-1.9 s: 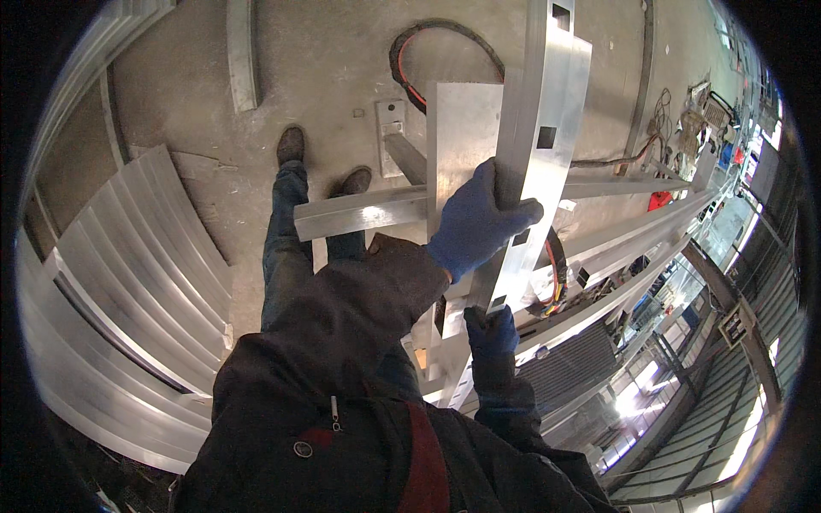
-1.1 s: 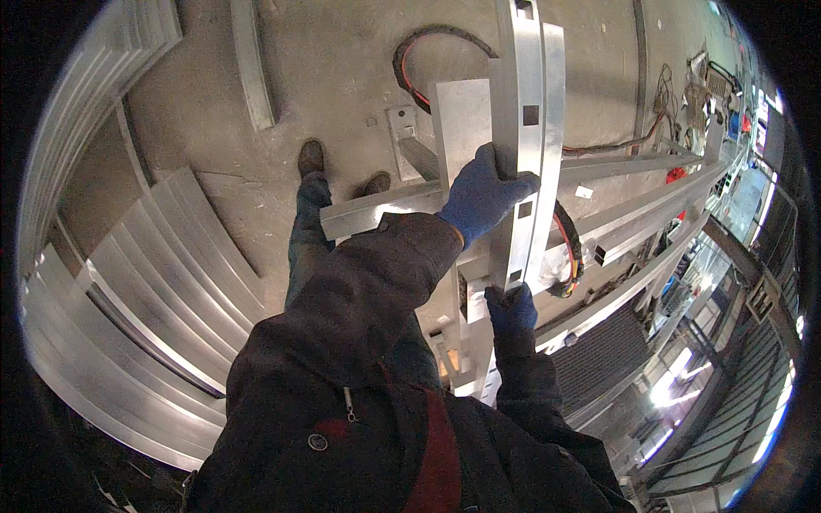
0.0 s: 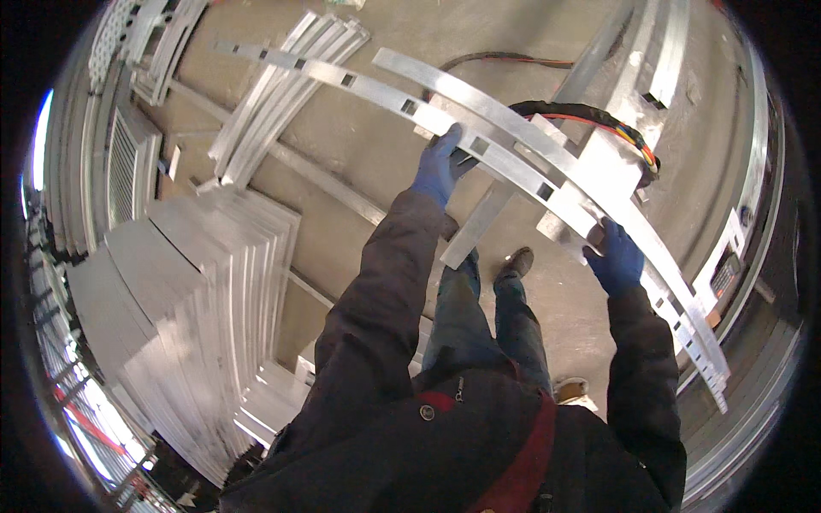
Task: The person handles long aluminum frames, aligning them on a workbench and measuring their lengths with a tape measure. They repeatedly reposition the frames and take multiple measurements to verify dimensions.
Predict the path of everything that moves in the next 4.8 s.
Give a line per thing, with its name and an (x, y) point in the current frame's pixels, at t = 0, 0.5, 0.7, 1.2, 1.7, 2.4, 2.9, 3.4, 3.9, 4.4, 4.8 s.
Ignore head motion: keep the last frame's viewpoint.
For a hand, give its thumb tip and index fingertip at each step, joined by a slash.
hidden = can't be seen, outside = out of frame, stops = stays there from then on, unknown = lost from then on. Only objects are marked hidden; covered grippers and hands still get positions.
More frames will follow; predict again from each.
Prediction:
long aluminum tube with square holes: (564, 205) (598, 241) (591, 236) (608, 249) (610, 221) (610, 221) (610, 221) (698, 359) (692, 360) (698, 368) (699, 369)
left hand: (454, 126)/(462, 124) (440, 124)/(450, 121) (437, 122)/(454, 120) (442, 120)/(465, 120) (488, 185)/(504, 204) (663, 395)/(661, 386) (694, 393)/(702, 378) (699, 388)/(714, 372) stops
right hand: (589, 250)/(604, 221) (628, 280)/(638, 269) (630, 273)/(635, 269) (628, 268)/(630, 261) (619, 381)/(630, 370) (638, 450)/(637, 447) (666, 446)/(665, 445) (690, 419)/(688, 415) (707, 396)/(703, 391) (708, 390)/(704, 393) (712, 388)/(707, 394)

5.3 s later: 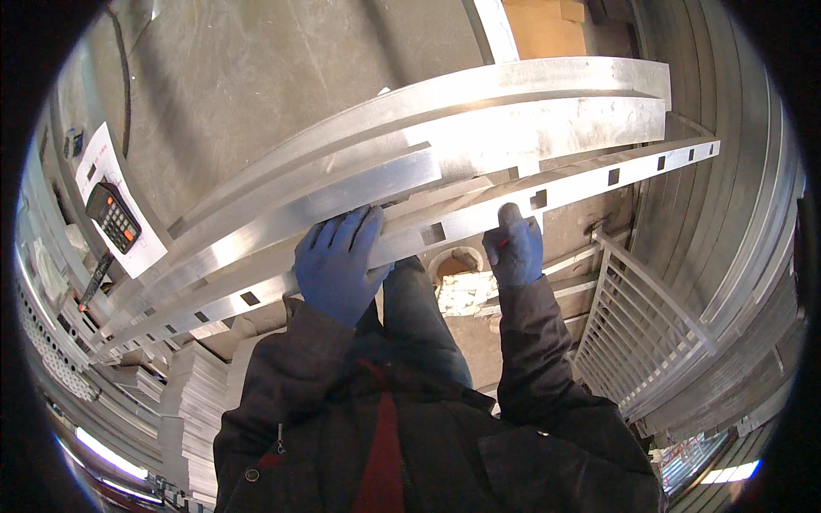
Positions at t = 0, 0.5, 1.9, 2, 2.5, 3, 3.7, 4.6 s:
long aluminum tube with square holes: (277, 287) (275, 287) (278, 287) (278, 287) (280, 283) (229, 311) (229, 311) (120, 317)
left hand: (386, 262)/(377, 208) (390, 263)/(379, 209) (388, 260)/(380, 209) (387, 259)/(381, 209) (391, 257)/(381, 212) (391, 308)/(343, 256) (243, 428)/(239, 413) (149, 400)/(150, 392)
right hand: (514, 202)/(504, 233) (506, 205)/(503, 228) (501, 203)/(504, 234) (496, 204)/(505, 235) (501, 200)/(506, 233) (522, 213)/(522, 188) (246, 396)/(244, 377) (117, 357)/(103, 342)

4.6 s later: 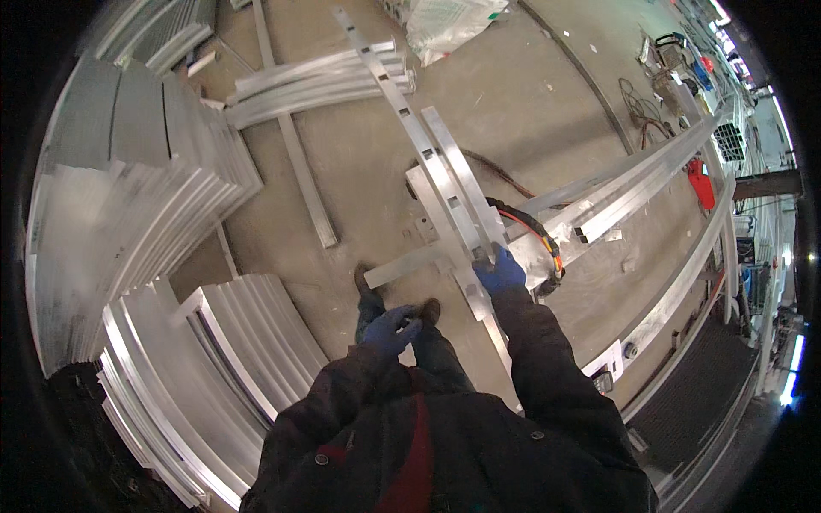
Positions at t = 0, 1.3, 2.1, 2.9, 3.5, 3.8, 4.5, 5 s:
long aluminum tube with square holes: (477, 250) (516, 239) (518, 232) (519, 231) (514, 232) (511, 233) (532, 320) (532, 320)
left hand: (419, 325)/(413, 312) (439, 155)/(440, 163) (440, 154)/(437, 158) (439, 153)/(440, 157) (434, 158)/(439, 154) (432, 162)/(435, 158) (380, 285)/(385, 291) (468, 463)/(472, 454)
right hand: (475, 266)/(497, 245) (469, 254)/(491, 255) (466, 248)/(484, 247) (466, 249)/(485, 248) (465, 250)/(486, 249) (465, 252)/(487, 243) (423, 351)/(434, 344) (432, 493)/(438, 488)

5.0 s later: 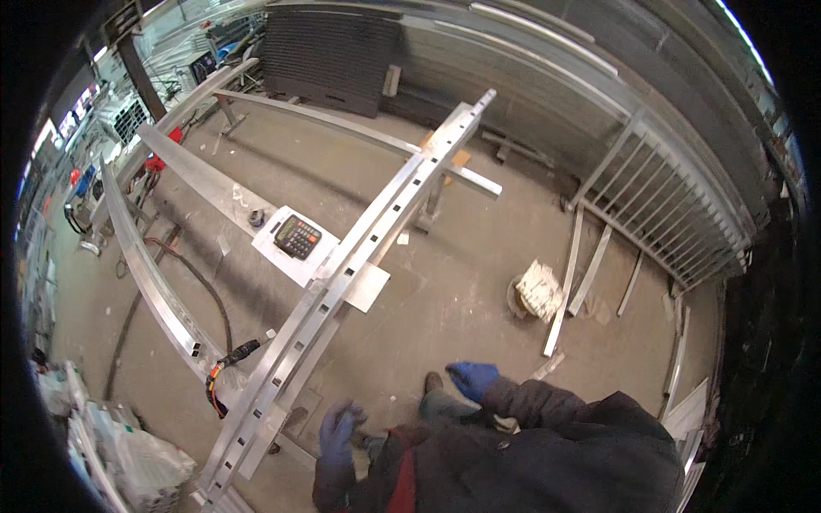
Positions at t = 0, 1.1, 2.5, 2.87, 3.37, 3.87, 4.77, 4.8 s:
blue and silver tape measure: (257, 218) (257, 218) (257, 218) (257, 218) (257, 218) (261, 229) (449, 213) (451, 211)
left hand: (348, 418)/(350, 406) (552, 177)/(547, 175) (529, 187)/(517, 192) (483, 227)/(469, 232) (422, 296)/(415, 305) (392, 292)/(391, 302) (448, 209)/(440, 214) (448, 208)/(443, 213)
right hand: (452, 379)/(449, 369) (596, 243)/(593, 247) (510, 165)/(500, 165) (453, 187)/(443, 184) (286, 213)/(280, 198) (258, 230)/(252, 221) (451, 213)/(439, 204) (453, 210)/(441, 202)

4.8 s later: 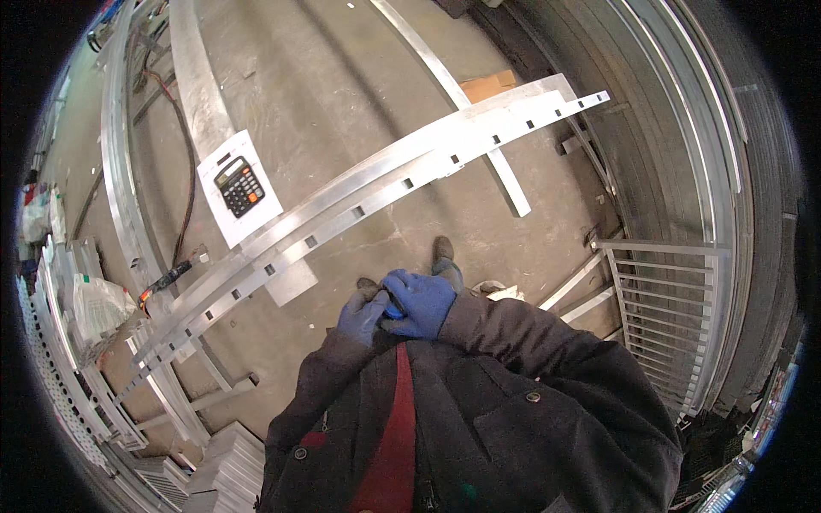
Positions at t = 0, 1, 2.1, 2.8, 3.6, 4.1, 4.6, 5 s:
blue and silver tape measure: (393, 309) (558, 216) (551, 145) (548, 136) stops
left hand: (390, 303)/(387, 294) (465, 228)/(465, 237) (463, 171)/(469, 169) (461, 170)/(463, 168) stops
right hand: (388, 320)/(390, 286) (555, 218)/(554, 219) (557, 142)/(562, 144) (552, 133)/(560, 132) (548, 140)/(556, 140) (552, 134)/(558, 133) stops

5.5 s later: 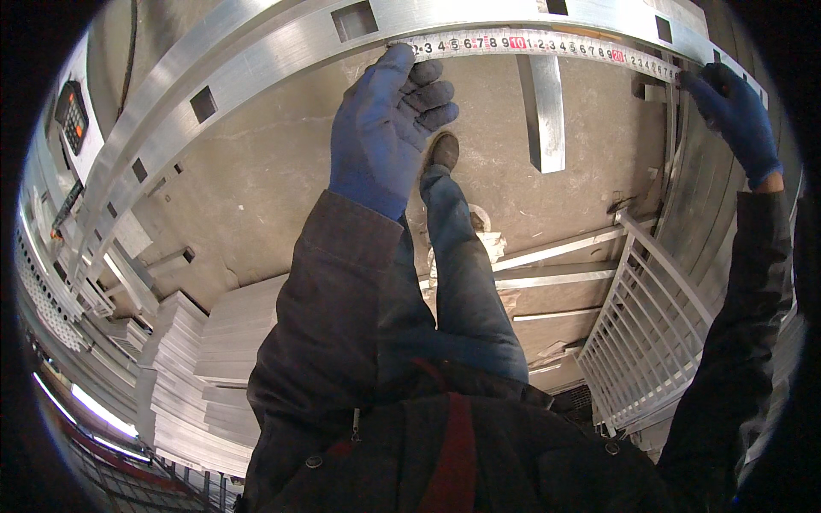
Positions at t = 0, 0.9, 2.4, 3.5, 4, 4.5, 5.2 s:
blue and silver tape measure: (693, 80) (686, 78) (182, 393) (116, 355) (95, 335) (85, 322) (88, 314)
left hand: (392, 58)/(405, 52) (385, 54)/(409, 52) (194, 395)/(187, 372) (118, 352)/(122, 352) (98, 329)/(101, 330) (88, 312)/(91, 312) (88, 315)/(93, 300)
right hand: (688, 77)/(699, 89) (683, 75)/(691, 79) (163, 399)/(163, 383) (96, 338)/(99, 338) (88, 313)/(91, 311) (82, 299)/(86, 298) (84, 300)/(87, 300)

